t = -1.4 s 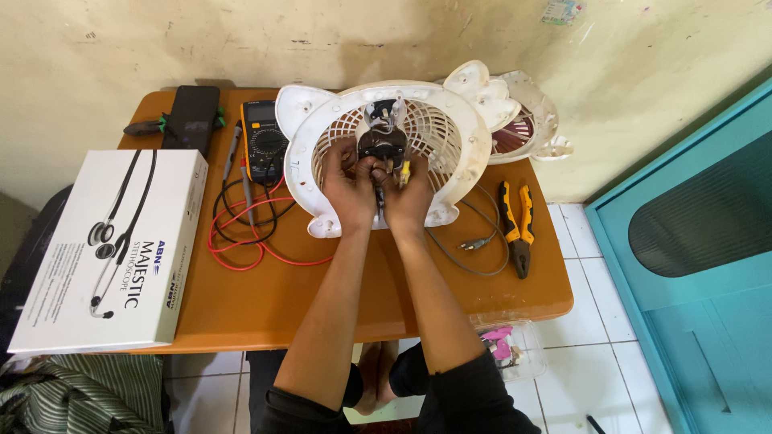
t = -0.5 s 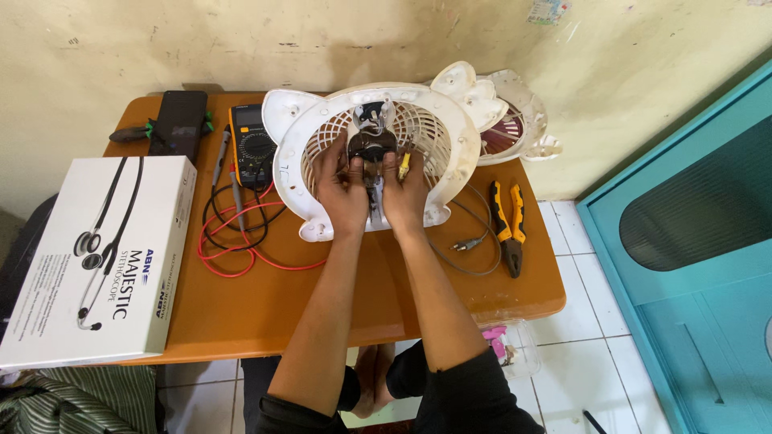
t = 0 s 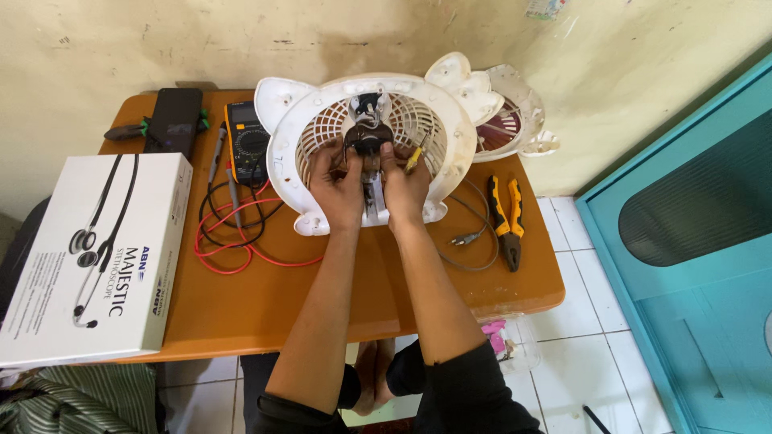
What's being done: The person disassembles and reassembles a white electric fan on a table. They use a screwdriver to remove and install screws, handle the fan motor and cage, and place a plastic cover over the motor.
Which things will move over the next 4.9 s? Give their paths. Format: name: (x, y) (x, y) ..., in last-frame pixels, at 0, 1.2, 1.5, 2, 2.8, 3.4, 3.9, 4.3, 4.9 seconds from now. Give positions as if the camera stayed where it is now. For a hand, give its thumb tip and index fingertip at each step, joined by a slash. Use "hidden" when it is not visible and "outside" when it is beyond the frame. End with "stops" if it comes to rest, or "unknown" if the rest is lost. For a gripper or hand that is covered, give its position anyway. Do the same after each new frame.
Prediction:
yellow tester screwdriver: (413, 160) (410, 162) (412, 160) (412, 160) (405, 163) (406, 163) (405, 166) (419, 189) (398, 223)
left hand: (353, 154)/(343, 146) (317, 171)/(268, 112) (329, 205)/(323, 172) (333, 206)/(328, 179) (334, 206)/(328, 178) (331, 204)/(324, 175) (336, 205)/(326, 176) (335, 204)/(312, 167) (282, 221)/(256, 204)
right hand: (387, 146)/(389, 150) (382, 150)/(391, 148) (379, 152)/(392, 148) (381, 149)/(395, 149) (370, 160)/(391, 143) (373, 160)/(387, 140) (370, 159)/(389, 143) (388, 193)/(404, 172) (392, 235)/(397, 211)

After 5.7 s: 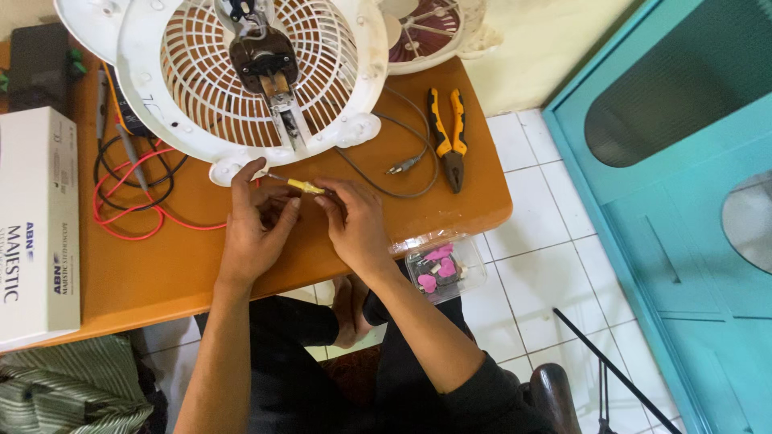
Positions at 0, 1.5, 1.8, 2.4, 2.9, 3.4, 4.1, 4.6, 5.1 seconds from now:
left hand: (295, 202)/(269, 164) (304, 213)/(300, 190) (345, 198)/(344, 180) (380, 215)/(381, 193) (385, 219)/(386, 200) (380, 218)/(383, 200) (420, 150)/(408, 102) (434, 74)/(400, 18) (435, 72)/(420, 13)
right hand: (319, 198)/(317, 179) (332, 196)/(332, 175) (386, 152)/(388, 135) (410, 219)/(412, 204) (456, 270)/(449, 263) (459, 264)/(461, 258) (425, 111)/(432, 106) (418, 8)/(419, 2) (349, 14)/outside

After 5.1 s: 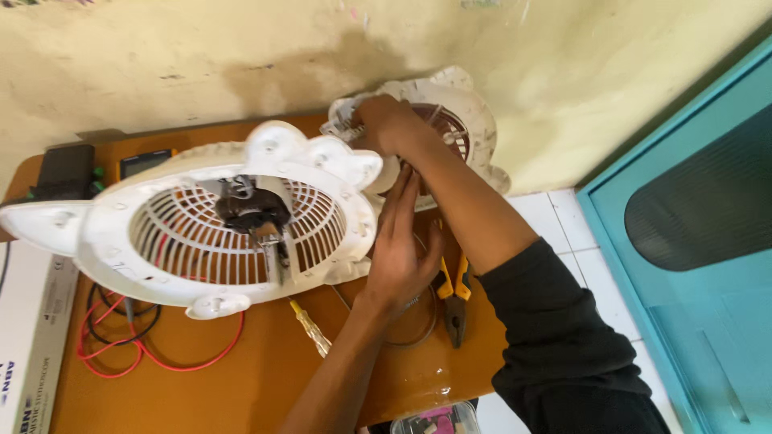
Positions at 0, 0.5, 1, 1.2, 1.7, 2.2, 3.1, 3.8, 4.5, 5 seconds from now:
white slotted plastic motor cover: (345, 117) (344, 77) (422, 264) (315, 336) (211, 322) (228, 312) (232, 313) (244, 322) (201, 347) (218, 317)
left hand: (435, 223)/(416, 171) (339, 320)/(343, 291) (249, 322)/(252, 295) (234, 335)/(255, 306) (218, 315)/(241, 295) (223, 327)/(237, 296) (249, 329)/(259, 284) (264, 346)/(262, 296) (196, 358)/(177, 288) (251, 324)/(242, 308)
right hand: (353, 142)/(358, 122) (379, 90)/(379, 80) (487, 235)/(462, 193) (376, 265)/(342, 266) (271, 375)/(291, 310) (281, 336)/(305, 296) (290, 336)/(341, 301) (302, 339)/(329, 293) (293, 341)/(306, 322) (248, 292)/(272, 246)

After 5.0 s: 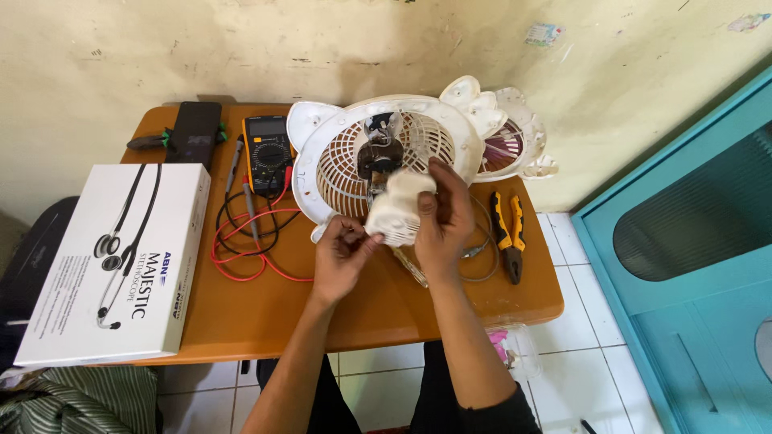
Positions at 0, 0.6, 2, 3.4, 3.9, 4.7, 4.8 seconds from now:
white slotted plastic motor cover: (397, 212) (394, 198) (394, 174) (388, 161) stops
left hand: (381, 240)/(370, 229) (386, 227)/(369, 205) (384, 204)/(363, 177) (381, 214)/(364, 170) (357, 209)/(335, 192) (337, 200)/(319, 180) (337, 200)/(318, 179)
right hand: (423, 196)/(438, 169) (411, 222)/(420, 191) (402, 190)/(419, 168) (382, 196)/(413, 162) (370, 191)/(415, 156) (368, 186)/(417, 145) (368, 185)/(417, 144)

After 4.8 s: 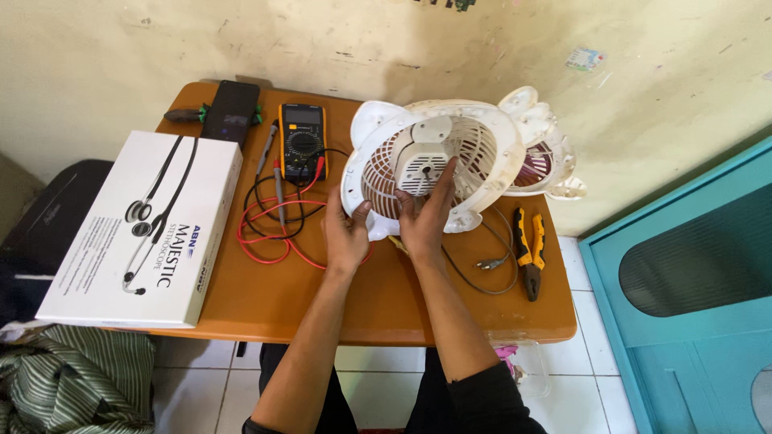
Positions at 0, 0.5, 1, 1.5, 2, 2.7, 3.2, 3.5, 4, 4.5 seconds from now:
left hand: (367, 202)/(352, 179) (369, 209)/(354, 179) (367, 222)/(372, 186) (358, 221)/(365, 212) (363, 226)/(370, 213) (366, 227)/(374, 206) (366, 227)/(374, 206) (365, 227)/(373, 205) (361, 224)/(369, 206) (365, 218)/(365, 180)

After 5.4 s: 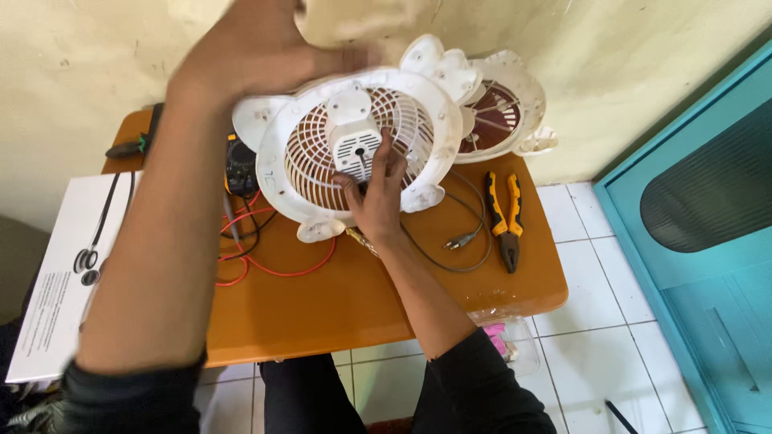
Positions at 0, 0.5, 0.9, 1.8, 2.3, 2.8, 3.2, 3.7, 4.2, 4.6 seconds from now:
white slotted plastic motor cover: (355, 146) (357, 148) (359, 146) (365, 152) (357, 145) (353, 147) (353, 145) (352, 144) (340, 153) (338, 157)
left hand: (357, 83)/(334, 1) (314, 126)/(350, 79) (321, 122)/(358, 77) (315, 119)/(309, 112) (335, 99)/(333, 95) (334, 100)/(334, 85) (332, 166)/(317, 123) (322, 214)/(301, 172) (308, 225)/(313, 213) (305, 231)/(311, 215)
right hand: (337, 174)/(389, 129) (360, 167)/(387, 142) (369, 164)/(385, 145) (353, 177)/(386, 142) (348, 173)/(370, 140) (346, 172)/(368, 154) (349, 162)/(367, 142) (343, 175)/(365, 148) (326, 184)/(367, 137) (328, 200)/(348, 122)

